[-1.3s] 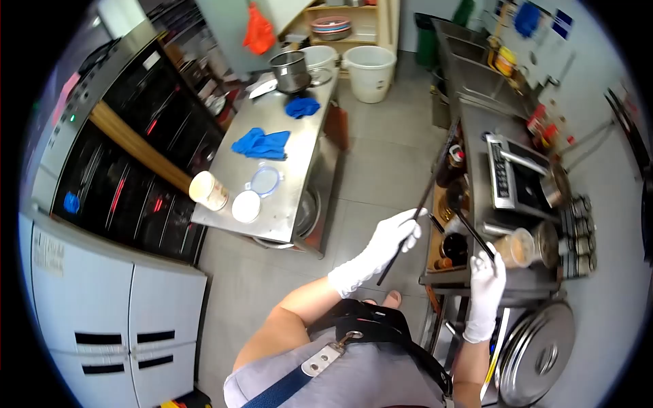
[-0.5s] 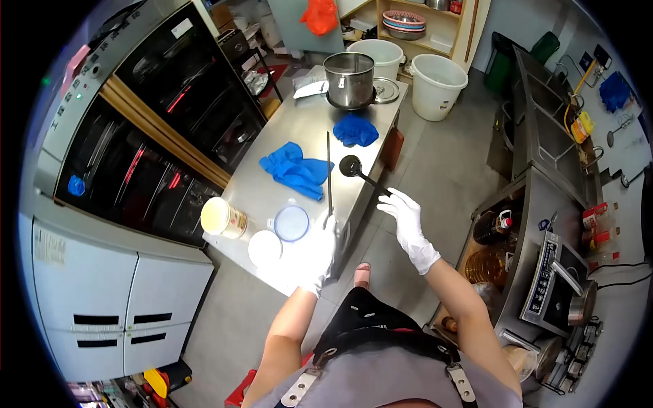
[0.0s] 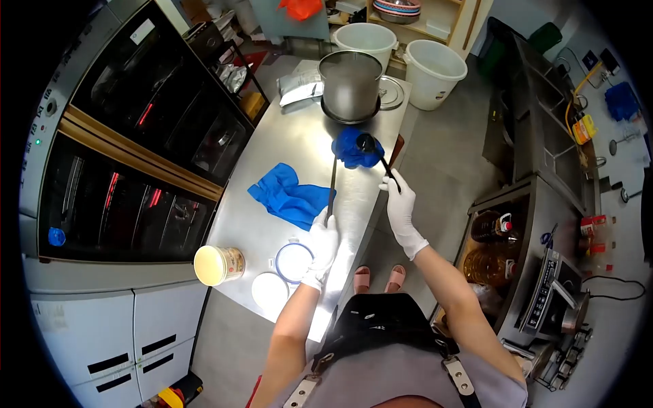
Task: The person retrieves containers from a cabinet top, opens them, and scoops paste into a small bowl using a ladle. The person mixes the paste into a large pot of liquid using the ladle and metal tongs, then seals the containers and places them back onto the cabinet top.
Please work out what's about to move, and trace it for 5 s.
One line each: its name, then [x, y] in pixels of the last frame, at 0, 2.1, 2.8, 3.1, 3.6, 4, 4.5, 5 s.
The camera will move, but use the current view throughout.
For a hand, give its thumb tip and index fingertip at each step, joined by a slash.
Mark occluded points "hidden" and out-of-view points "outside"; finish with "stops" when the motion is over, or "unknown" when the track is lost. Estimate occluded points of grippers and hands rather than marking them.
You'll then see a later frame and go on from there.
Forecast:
black ladle: [380, 158] hidden [346, 174] stops
long dark stirring stick: [332, 194] hidden [327, 213] stops
clear container of tan paste: hidden [517, 375] [380, 351] [304, 318] [300, 310] stops
white tub with printed label: [219, 265] [219, 265] [219, 265] [219, 265] [219, 265] [219, 265] [219, 265] [217, 286]
round white lid: [269, 291] [269, 291] [269, 291] [269, 291] [267, 290] [221, 284] [208, 266] [203, 277]
left hand: [331, 216]/[328, 207] [512, 383]/[525, 367] [385, 372]/[364, 351] [313, 343]/[289, 326] [272, 313]/[268, 307] [225, 303]/[227, 296] [211, 314]/[218, 305] [208, 302]/[226, 283]
right hand: [391, 182]/[391, 171] [516, 380]/[521, 375] [403, 340]/[389, 332] [316, 298]/[304, 297] [315, 267]/[310, 265] [235, 308]/[198, 269] [219, 285]/[187, 264] [215, 295]/[179, 273]

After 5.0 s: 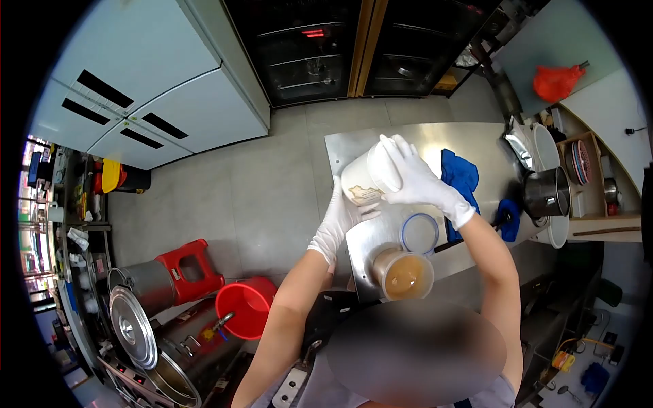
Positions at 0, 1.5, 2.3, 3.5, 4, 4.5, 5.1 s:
clear lid with blue rim: [419, 234] [419, 234] [419, 234] [419, 234] [444, 230] [410, 277] [408, 276]
white tub with printed label: [367, 178] [387, 203] [386, 210] [390, 176] stops
round white lid: [389, 166] [431, 211] [432, 220] [404, 173] stops
left hand: [334, 176]/[366, 183] [366, 217]/[359, 169] [362, 185]/[379, 183] [380, 216]/[384, 221] [364, 235]/[372, 242] [392, 270]/[392, 259] [389, 284]/[388, 258]
right hand: [389, 195]/[387, 137] [422, 202]/[414, 182] [428, 245]/[442, 167] [443, 214]/[448, 213] [444, 258]/[447, 258] [397, 322]/[400, 316] [418, 292]/[436, 280]

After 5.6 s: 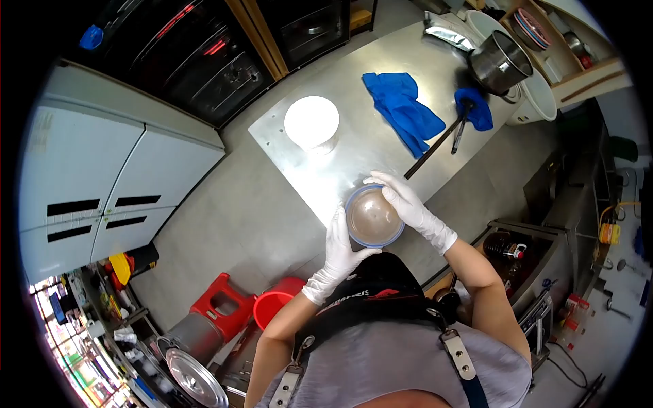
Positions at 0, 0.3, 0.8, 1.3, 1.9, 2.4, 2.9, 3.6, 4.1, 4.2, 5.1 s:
clear container of tan paste: [374, 216] [374, 215] [297, 202] [122, 200] hidden hidden hidden hidden hidden hidden hidden
clear lid with blue rim: [374, 215] [374, 215] [280, 184] [92, 189] hidden hidden hidden hidden hidden hidden hidden
white tub with printed label: [313, 128] [313, 128] [313, 128] [313, 128] [313, 128] [313, 128] [313, 128] [313, 128] [313, 128] [313, 128] outside
round white lid: [311, 121] [311, 121] [311, 121] [311, 121] [311, 121] [311, 121] [311, 121] [311, 121] [311, 121] [311, 121] outside
left hand: [377, 251]/[340, 206] [377, 241]/[340, 201] [294, 241]/[274, 195] [110, 229]/[126, 190] unknown
right hand: [386, 186]/[372, 175] [398, 172]/[378, 174] [311, 194]/[311, 178] [124, 238]/[119, 170] unknown

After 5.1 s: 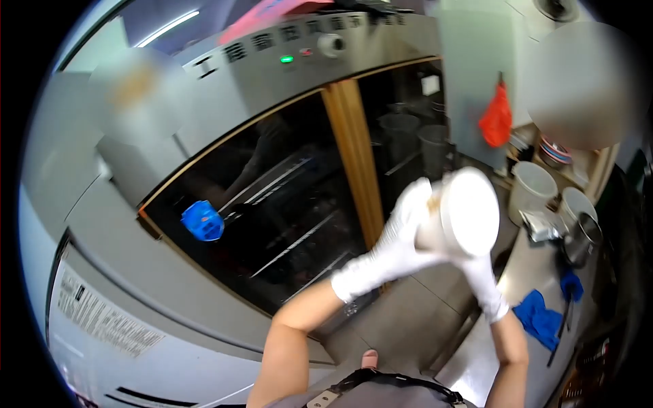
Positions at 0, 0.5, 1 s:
white tub with printed label: [452, 215] [172, 33] [186, 39]
left hand: [444, 258]/[424, 189] [180, 31]/[158, 25] [189, 58]/[185, 61]
right hand: [445, 254]/[459, 220] [184, 26]/[197, 6] [257, 169]/[260, 155]

